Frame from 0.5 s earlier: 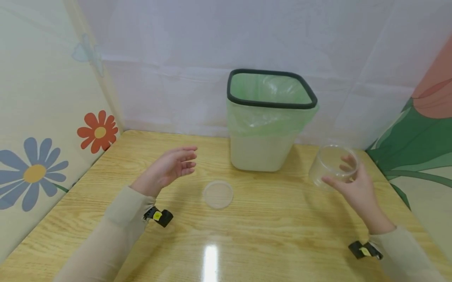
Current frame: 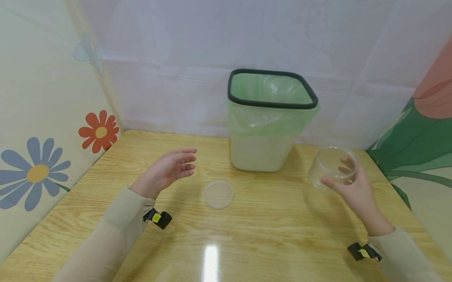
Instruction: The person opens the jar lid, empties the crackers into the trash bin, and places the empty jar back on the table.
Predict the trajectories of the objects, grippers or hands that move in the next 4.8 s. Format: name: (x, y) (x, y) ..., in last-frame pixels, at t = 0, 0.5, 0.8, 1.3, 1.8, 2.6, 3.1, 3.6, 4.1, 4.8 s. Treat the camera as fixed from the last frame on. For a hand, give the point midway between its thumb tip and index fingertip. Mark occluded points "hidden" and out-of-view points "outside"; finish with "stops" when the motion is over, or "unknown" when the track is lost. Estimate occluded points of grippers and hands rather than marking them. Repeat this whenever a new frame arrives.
clear plastic jar: (331, 168) (330, 171) (329, 171) (328, 174) (323, 179) (317, 183) (313, 186) (312, 188) (309, 190) (306, 194)
left hand: (188, 152) (189, 154) (189, 156) (187, 159) (187, 161) (186, 164) (186, 165) stops
right hand: (326, 167) (325, 169) (324, 170) (322, 172) (318, 176) (313, 181) (310, 184) (308, 184) (305, 188) (302, 193)

